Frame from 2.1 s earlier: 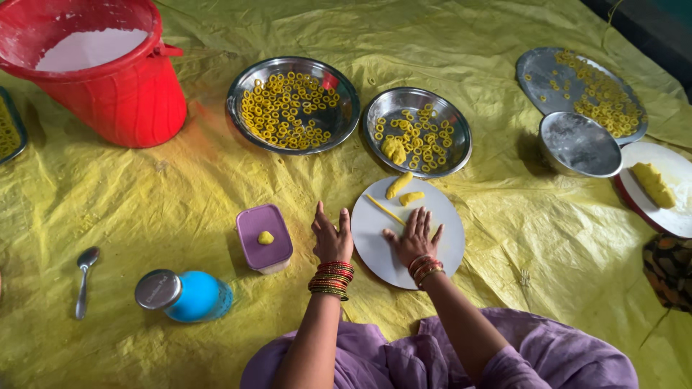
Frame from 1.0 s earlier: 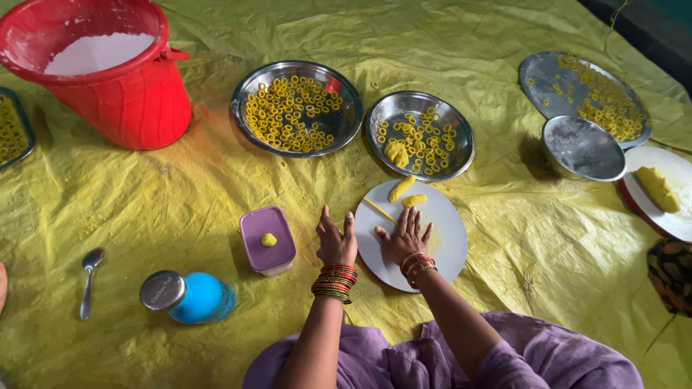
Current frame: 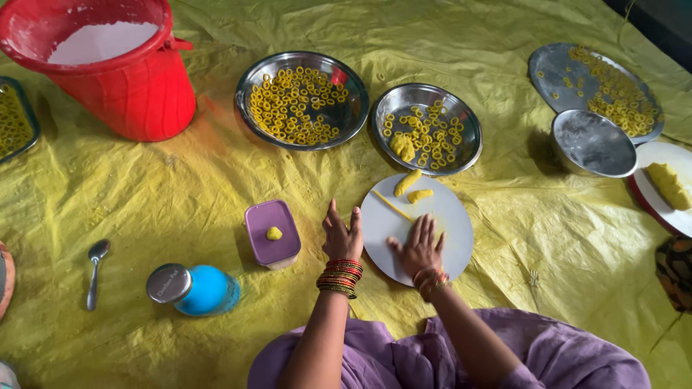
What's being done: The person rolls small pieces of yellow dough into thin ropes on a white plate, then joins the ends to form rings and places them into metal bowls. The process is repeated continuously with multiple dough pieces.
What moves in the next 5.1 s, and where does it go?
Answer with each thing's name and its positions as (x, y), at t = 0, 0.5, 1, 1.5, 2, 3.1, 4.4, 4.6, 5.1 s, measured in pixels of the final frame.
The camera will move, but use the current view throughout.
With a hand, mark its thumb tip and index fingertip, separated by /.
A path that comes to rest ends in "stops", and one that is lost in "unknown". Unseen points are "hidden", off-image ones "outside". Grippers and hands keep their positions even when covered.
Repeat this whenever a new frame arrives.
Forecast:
thin yellow dough rope: (412, 220) (407, 229) (409, 231) (424, 225) (435, 224) (433, 223) (436, 233) (439, 236) (444, 245)
left hand: (357, 209)/(330, 199) (358, 209)/(331, 199) (359, 208)/(332, 198) (356, 208)/(330, 198) (355, 208)/(329, 198) (355, 210)/(328, 200) (390, 252)/(395, 259) (395, 267)/(396, 264) (414, 254)/(416, 248)
right hand: (390, 239)/(422, 216) (379, 256)/(410, 230) (380, 256)/(411, 230) (405, 230)/(438, 217) (418, 228)/(453, 215) (418, 228)/(452, 215) (405, 278)/(403, 270) (415, 295)/(405, 286) (421, 275)/(424, 247)

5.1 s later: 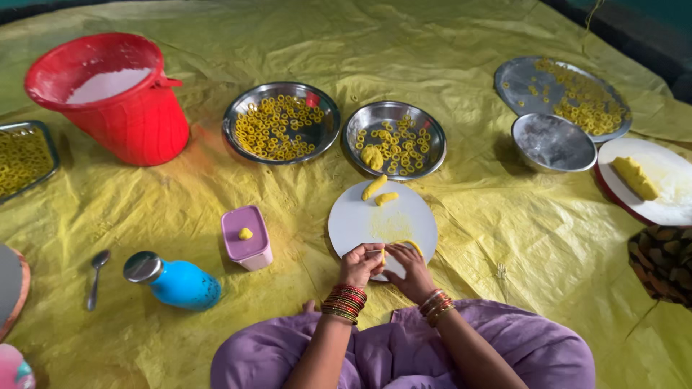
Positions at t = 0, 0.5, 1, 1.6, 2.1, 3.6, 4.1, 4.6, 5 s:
thin yellow dough rope: (407, 243) (404, 238) (406, 237) (406, 236) (405, 237) (390, 254) (405, 242) (400, 246) (398, 248)
small yellow dough ring: hidden hidden hidden (380, 232) (379, 238) (372, 245) (381, 249) hidden hidden
left hand: (380, 253)/(382, 248) (365, 240)/(365, 237) (371, 240)/(362, 231) (381, 238)/(380, 220) (375, 243)/(380, 217) (372, 245)/(364, 232) (375, 248)/(372, 232) (365, 257)/(369, 246) (362, 257)/(366, 260)
right hand: (386, 272)/(386, 246) (382, 252)/(383, 244) (384, 246)/(384, 240) (388, 246)/(383, 245) (387, 246)/(383, 247) (388, 247)/(388, 240) (388, 244)/(379, 245) (405, 233)/(400, 233) (414, 172)/(412, 163)

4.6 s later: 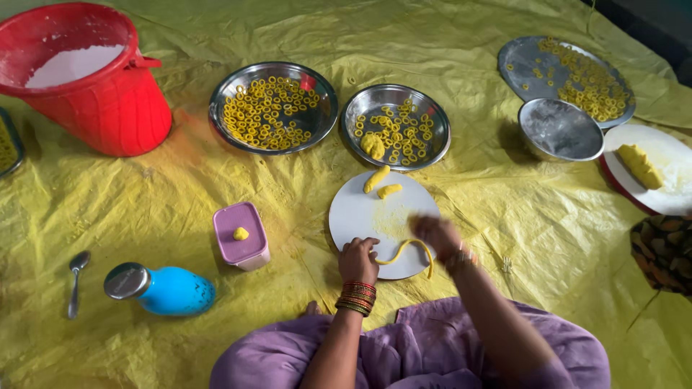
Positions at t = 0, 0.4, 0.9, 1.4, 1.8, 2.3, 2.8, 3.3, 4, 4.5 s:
left hand: (373, 254)/(377, 242) (370, 253)/(373, 255) (373, 253)/(375, 257) (382, 240)/(380, 236) (381, 239)/(381, 229) (394, 240)/(392, 224) (386, 242)/(404, 227) (380, 240)/(379, 213) (383, 239)/(370, 223) (382, 241)/(377, 225)
right hand: (414, 227)/(409, 227) (426, 164)/(422, 153) (414, 253)/(411, 245) (395, 254)/(395, 241) (393, 251)/(390, 239) (394, 252)/(390, 249) (400, 249)/(392, 245) (403, 243)/(395, 238) (403, 245)/(397, 229) (403, 241)/(390, 240)

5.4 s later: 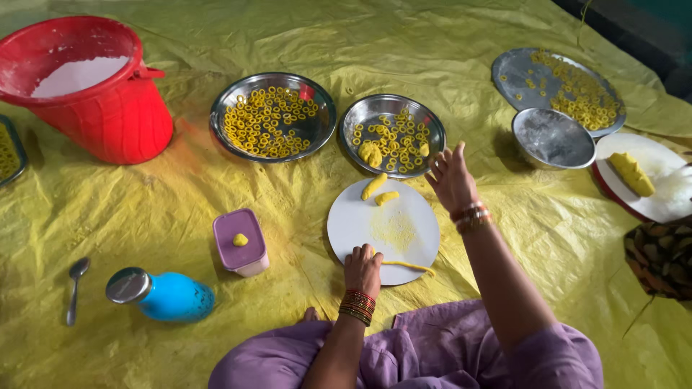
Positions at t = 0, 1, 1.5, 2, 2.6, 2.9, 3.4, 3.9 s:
thin yellow dough rope: (405, 265) (403, 249) (395, 255) (405, 254) (409, 251) (408, 241) (409, 247) (405, 239)
small yellow dough ring: hidden hidden hidden (388, 244) (374, 243) (374, 240) (380, 245) (385, 247)
left hand: (375, 262)/(378, 259) (378, 245)/(379, 241) (375, 243)/(369, 231) (389, 249)/(389, 233) (374, 248)/(370, 229) (378, 245)/(366, 228) (385, 250)/(373, 232) (387, 251)/(371, 232)
right hand: (462, 144)/(441, 148) (399, 258)/(398, 250) (399, 261)/(391, 252) (406, 253)/(393, 251) (415, 245)/(402, 241) (406, 247)/(403, 232) (403, 254)/(401, 237) (409, 247)/(408, 229)

